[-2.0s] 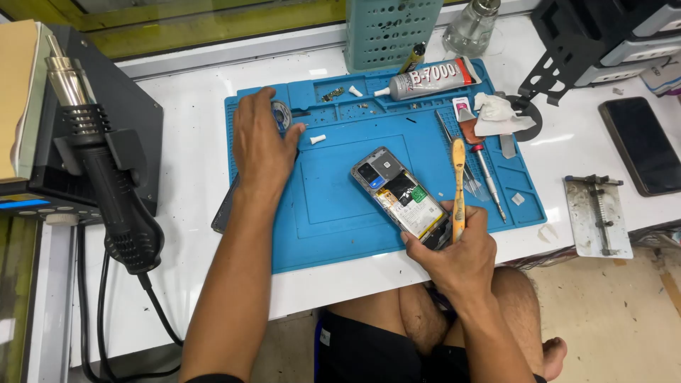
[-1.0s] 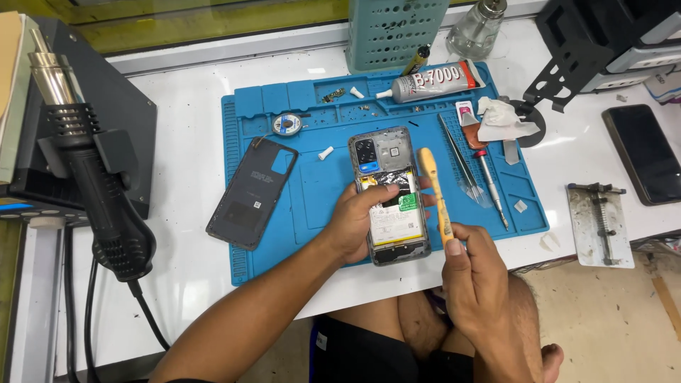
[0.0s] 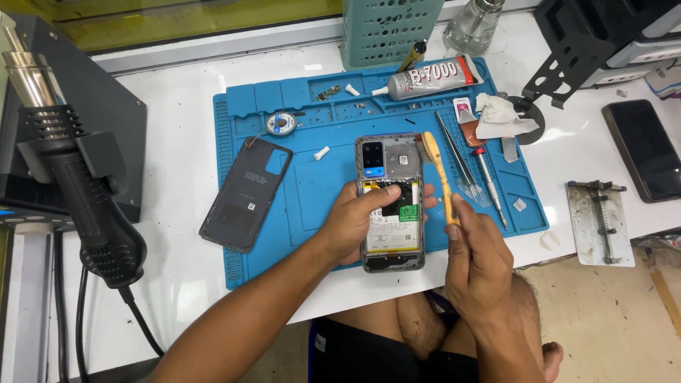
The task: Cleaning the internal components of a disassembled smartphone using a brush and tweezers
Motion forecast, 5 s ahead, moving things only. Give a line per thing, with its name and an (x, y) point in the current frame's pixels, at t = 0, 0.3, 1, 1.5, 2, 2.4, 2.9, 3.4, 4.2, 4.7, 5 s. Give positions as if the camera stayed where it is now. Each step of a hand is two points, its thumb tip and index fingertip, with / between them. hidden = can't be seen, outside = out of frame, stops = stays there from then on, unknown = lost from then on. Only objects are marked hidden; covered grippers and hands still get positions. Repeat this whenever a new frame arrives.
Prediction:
opened smartphone with exposed battery: (390, 202) (372, 190) (338, 159) (350, 169) (359, 169) (351, 164) (362, 172) (340, 156) (348, 165) (339, 153) (352, 166)
yellow toothbrush: (443, 181) (414, 198) (392, 239) (414, 221) (413, 203) (417, 227) (418, 214) (413, 218) (416, 220) (413, 230) (428, 237)
left hand: (401, 188)/(420, 176) (375, 173)/(401, 160) (332, 142)/(363, 125) (349, 154)/(373, 130) (360, 156)/(380, 134) (347, 146)/(372, 128) (360, 155)/(385, 138) (337, 139)/(357, 118) (344, 150)/(372, 132) (336, 138)/(361, 114) (350, 151)/(379, 130)
right hand: (455, 229)/(460, 200) (432, 248)/(431, 216) (412, 283)/(408, 255) (430, 268)/(431, 239) (432, 249)/(431, 218) (435, 274)/(436, 243) (438, 261)/(437, 230) (433, 260)/(431, 232) (435, 264)/(432, 235) (435, 277)/(428, 249) (443, 286)/(448, 256)

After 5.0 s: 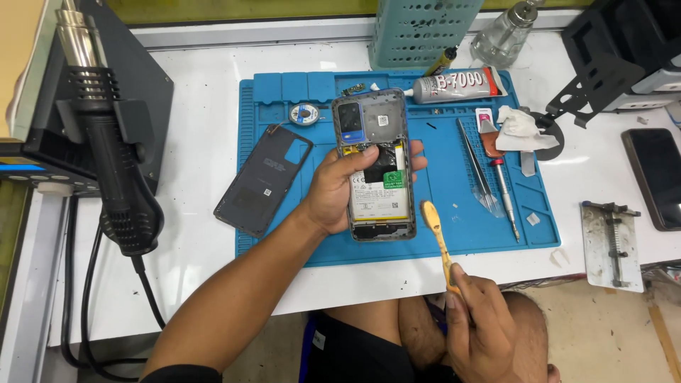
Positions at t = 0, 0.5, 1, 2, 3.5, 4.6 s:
opened smartphone with exposed battery: (375, 166) (384, 175) (388, 178) (363, 156) (397, 186) (364, 156)
yellow toothbrush: (442, 246) (434, 239) (436, 217) (405, 246) (442, 198) (422, 247)
left hand: (375, 150)/(404, 133) (387, 163)/(416, 147) (391, 166)/(418, 151) (358, 137)/(385, 121) (400, 171)/(432, 167) (362, 140)/(389, 123)
right hand: (453, 297)/(461, 267) (441, 287)/(447, 258) (444, 267)/(450, 237) (421, 294)/(416, 273) (449, 250)/(454, 219) (430, 295)/(430, 274)

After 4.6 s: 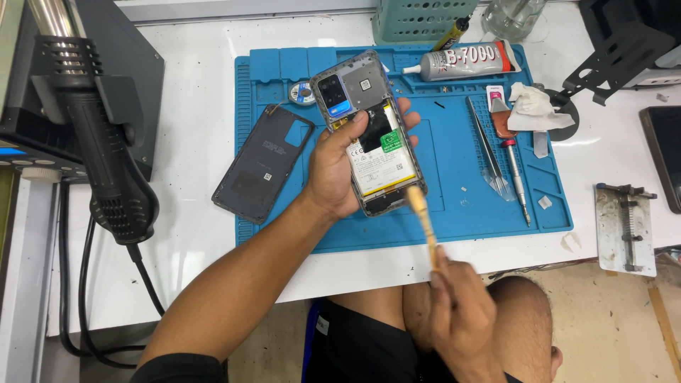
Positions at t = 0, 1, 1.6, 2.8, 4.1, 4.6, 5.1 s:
opened smartphone with exposed battery: (367, 134) (378, 140) (383, 144) (383, 143) (385, 157) (386, 149) (373, 149)
yellow toothbrush: (428, 230) (440, 242) (461, 235) (446, 257) (450, 266) (446, 259) (397, 260)
left hand: (365, 116)/(395, 97) (381, 127)/(405, 102) (384, 130)/(408, 103) (383, 127)/(408, 103) (370, 112)/(396, 143) (346, 109)/(413, 117) (324, 108)/(404, 115)
right hand: (436, 279)/(436, 257) (449, 283)/(454, 260) (460, 283)/(469, 256) (446, 301)/(458, 276) (449, 306)/(454, 282) (436, 294)/(456, 267) (400, 302)/(413, 271)

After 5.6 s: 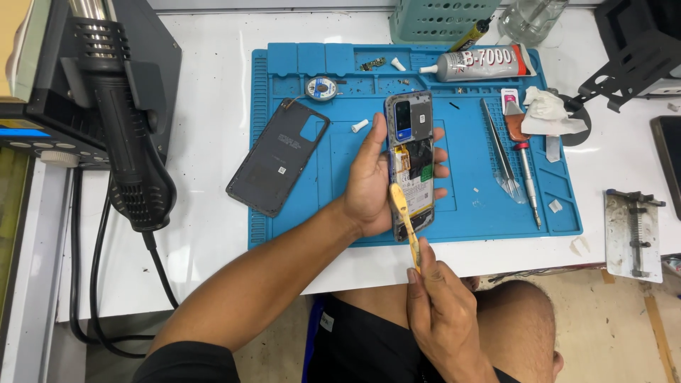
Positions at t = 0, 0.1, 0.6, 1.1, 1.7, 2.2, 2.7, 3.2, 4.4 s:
opened smartphone with exposed battery: (410, 166) (411, 167) (405, 156) (418, 172) (427, 189) (429, 191) (429, 203) (433, 206) (434, 220)
yellow toothbrush: (410, 229) (411, 217) (404, 232) (440, 218) (444, 163) (523, 158) (472, 182) (487, 175) (463, 186)
left hand: (376, 119)/(442, 134) (379, 120)/(444, 135) (367, 112)/(439, 123) (387, 121)/(453, 136) (411, 132)/(476, 171) (415, 134)/(474, 170) (427, 143)/(480, 176) (428, 147)/(466, 178) (442, 151)/(470, 189)
right hand: (414, 274)/(425, 241) (415, 265)/(427, 230) (413, 282)/(420, 246) (439, 276)/(460, 235) (450, 215)/(460, 177) (505, 212)/(499, 193) (431, 200)/(440, 169) (437, 200)/(443, 184) (454, 191)/(455, 205)

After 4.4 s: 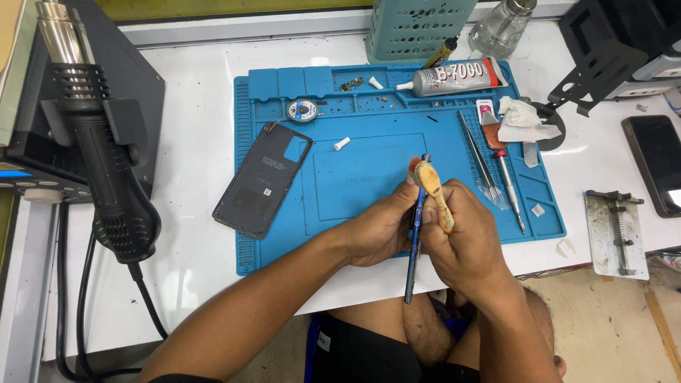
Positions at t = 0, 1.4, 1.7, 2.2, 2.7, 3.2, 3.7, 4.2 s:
opened smartphone with exposed battery: (415, 234) (416, 229) (402, 210) (405, 211) (410, 223) (406, 225) (412, 223) (413, 227)
yellow toothbrush: (438, 200) (466, 202) (488, 224) (566, 230) (601, 257) (608, 281) (659, 330) (511, 228)
left hand: (416, 167)/(448, 201) (413, 170)/(438, 180) (382, 154)/(432, 170) (375, 147)/(460, 180) (402, 172)/(455, 192) (401, 169)/(443, 192) (408, 175)/(457, 189) (393, 154)/(462, 191)
right hand: (430, 206)/(433, 218) (427, 212)/(422, 213) (439, 234)/(428, 248) (482, 236)/(477, 219) (533, 250)/(525, 291) (537, 270)/(521, 256) (607, 296)/(607, 292) (511, 265)/(513, 224)

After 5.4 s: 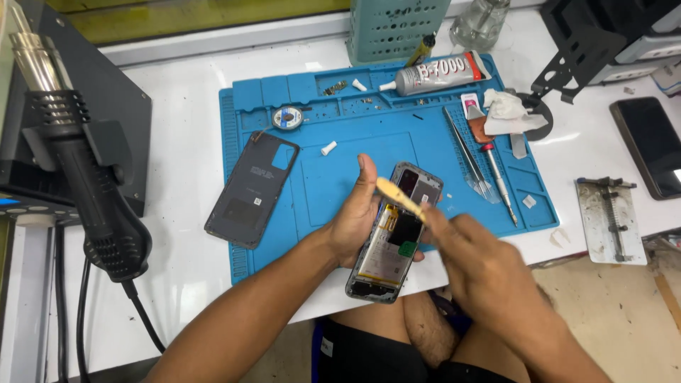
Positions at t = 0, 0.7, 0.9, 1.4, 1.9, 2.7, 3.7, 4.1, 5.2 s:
opened smartphone with exposed battery: (393, 233) (393, 234) (392, 231) (392, 214) (386, 206) stops
yellow toothbrush: (413, 207) (432, 208) (444, 192) outside outside outside outside outside (433, 175)
left hand: (364, 158)/(431, 219) (367, 160)/(443, 212) (379, 161)/(434, 202) (387, 164)/(422, 178) (379, 163)/(422, 167) (375, 156)/(419, 177) (380, 157)/(422, 176) stops
right hand: (444, 243)/(424, 207) (453, 246)/(445, 205) (462, 231)/(459, 190) (548, 57)/(561, 45) (553, 47)/(539, 17) (557, 33)/(539, 33) (564, 14)/(549, 22) (561, 19)/(548, 18) (479, 216)/(457, 175)

